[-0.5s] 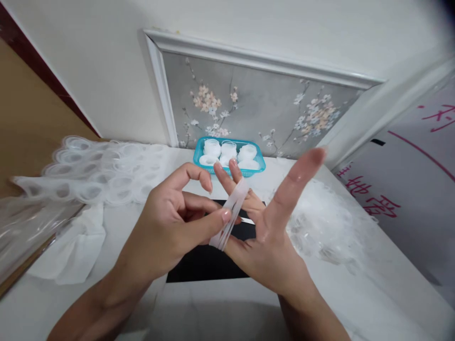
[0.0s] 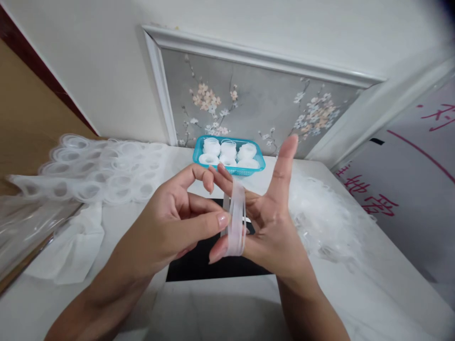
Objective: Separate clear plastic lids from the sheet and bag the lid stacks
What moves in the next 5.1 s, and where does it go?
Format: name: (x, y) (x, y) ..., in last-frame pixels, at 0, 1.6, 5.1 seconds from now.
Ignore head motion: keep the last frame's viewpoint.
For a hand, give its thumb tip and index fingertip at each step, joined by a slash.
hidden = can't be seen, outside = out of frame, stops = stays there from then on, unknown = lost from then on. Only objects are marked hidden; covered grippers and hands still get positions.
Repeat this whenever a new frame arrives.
translucent plastic band: (236, 220) (240, 242) hidden
left hand: (230, 213)/(213, 196) (236, 230)/(255, 228) (218, 207)/(229, 221)
right hand: (207, 253)/(292, 146) (224, 259)/(249, 156) unknown

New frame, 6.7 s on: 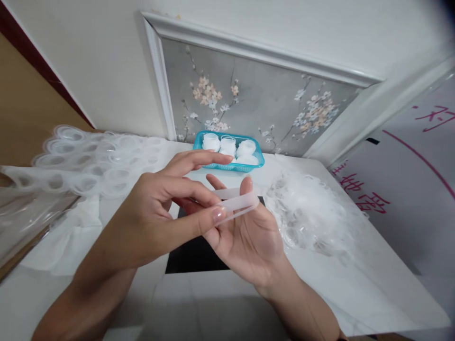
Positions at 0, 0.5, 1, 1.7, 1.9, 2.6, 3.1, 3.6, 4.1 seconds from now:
translucent plastic band: (233, 206) (234, 207) (233, 210) (231, 212) (230, 212) (222, 212) (223, 227) (225, 192) (268, 197)
left hand: (220, 208)/(226, 216) (222, 208)/(230, 213) (224, 207)/(235, 208) (222, 205)/(229, 207) (223, 207)/(230, 203) (194, 173)/(208, 170) (143, 133)/(189, 151) (227, 210)/(228, 216) (244, 225)/(256, 225)
right hand: (247, 174)/(212, 175) (247, 176)/(212, 174) (250, 179)/(212, 175) (247, 180)/(209, 176) (247, 180)/(209, 175) (243, 178)/(208, 176) (223, 210)/(216, 168) unknown

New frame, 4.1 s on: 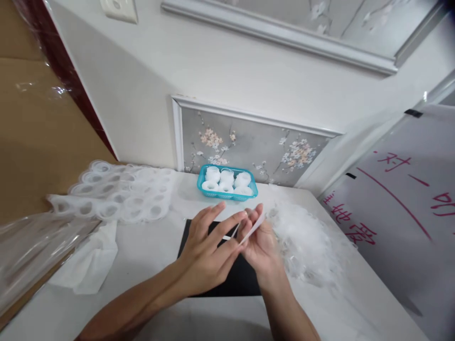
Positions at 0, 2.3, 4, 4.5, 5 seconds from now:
clear zip bag with red seal: hidden (31, 237) outside outside (170, 213)
left hand: (234, 248)/(242, 247) (270, 283)/(276, 248) outside unknown
right hand: (248, 206)/(247, 204) (290, 253)/(262, 231) (247, 275)/(242, 259) (257, 272)/(249, 262) (246, 248)/(239, 233)

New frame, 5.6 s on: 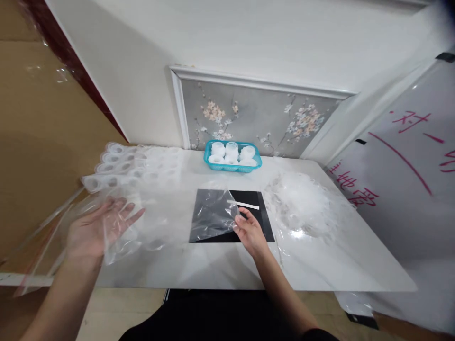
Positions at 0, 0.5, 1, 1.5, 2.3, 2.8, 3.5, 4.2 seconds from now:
clear zip bag with red seal: (160, 223) (150, 222) (144, 202) (183, 219) (156, 207) (164, 214) (146, 210) (149, 210)
left hand: (111, 207)/(109, 203) (74, 220)/(79, 222) (104, 226)/(119, 226) (186, 247)/(203, 228) (167, 208)/(164, 185) (178, 231)/(196, 221) (134, 233)/(159, 219) (147, 229)/(153, 236)
right hand: (236, 219)/(239, 211) (228, 212)/(228, 214) (239, 175)/(240, 171) (230, 153)/(230, 152) unknown

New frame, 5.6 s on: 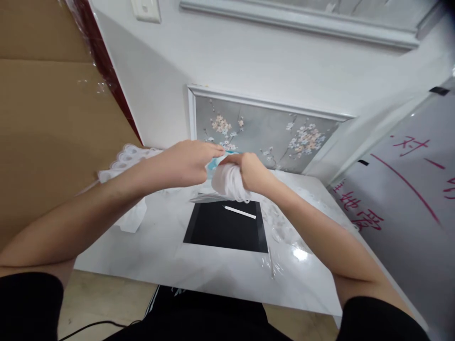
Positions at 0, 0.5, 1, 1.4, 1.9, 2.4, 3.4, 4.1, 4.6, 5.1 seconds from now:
clear zip bag with red seal: (220, 189) (232, 205) (228, 211) (220, 212) (220, 213) (219, 214) (224, 218) (249, 213) (243, 195) (228, 176)
stack of clear plastic lids: (229, 181) (201, 190) (191, 194) (190, 191) (196, 182) (192, 197) (73, 190) (177, 180) (177, 198) (177, 194)
left hand: (199, 167)/(225, 157) (226, 176)/(252, 171) (260, 229)/(269, 213) (251, 241)/(264, 223) (258, 252)/(269, 235) (258, 236)/(270, 215) (204, 182)/(208, 170) (194, 170)/(206, 177) (193, 189)/(215, 192) (192, 196)/(208, 192)

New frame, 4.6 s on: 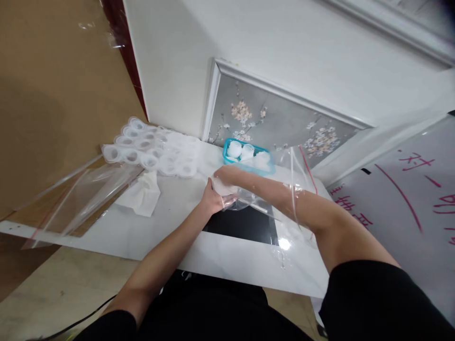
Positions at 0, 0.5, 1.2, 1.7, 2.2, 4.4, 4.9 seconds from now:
clear zip bag with red seal: (263, 189) (253, 169) (237, 154) (247, 164) (259, 165) (265, 161) (261, 164)
stack of clear plastic lids: (223, 188) (220, 186) (216, 187) (235, 190) (242, 187) (246, 167) (239, 172)
left hand: (211, 177)/(232, 183) (208, 184)/(224, 182) (202, 189)/(220, 182) (179, 169)/(184, 164) (226, 139)/(227, 135) (228, 144)/(234, 147) (221, 143)/(227, 149)

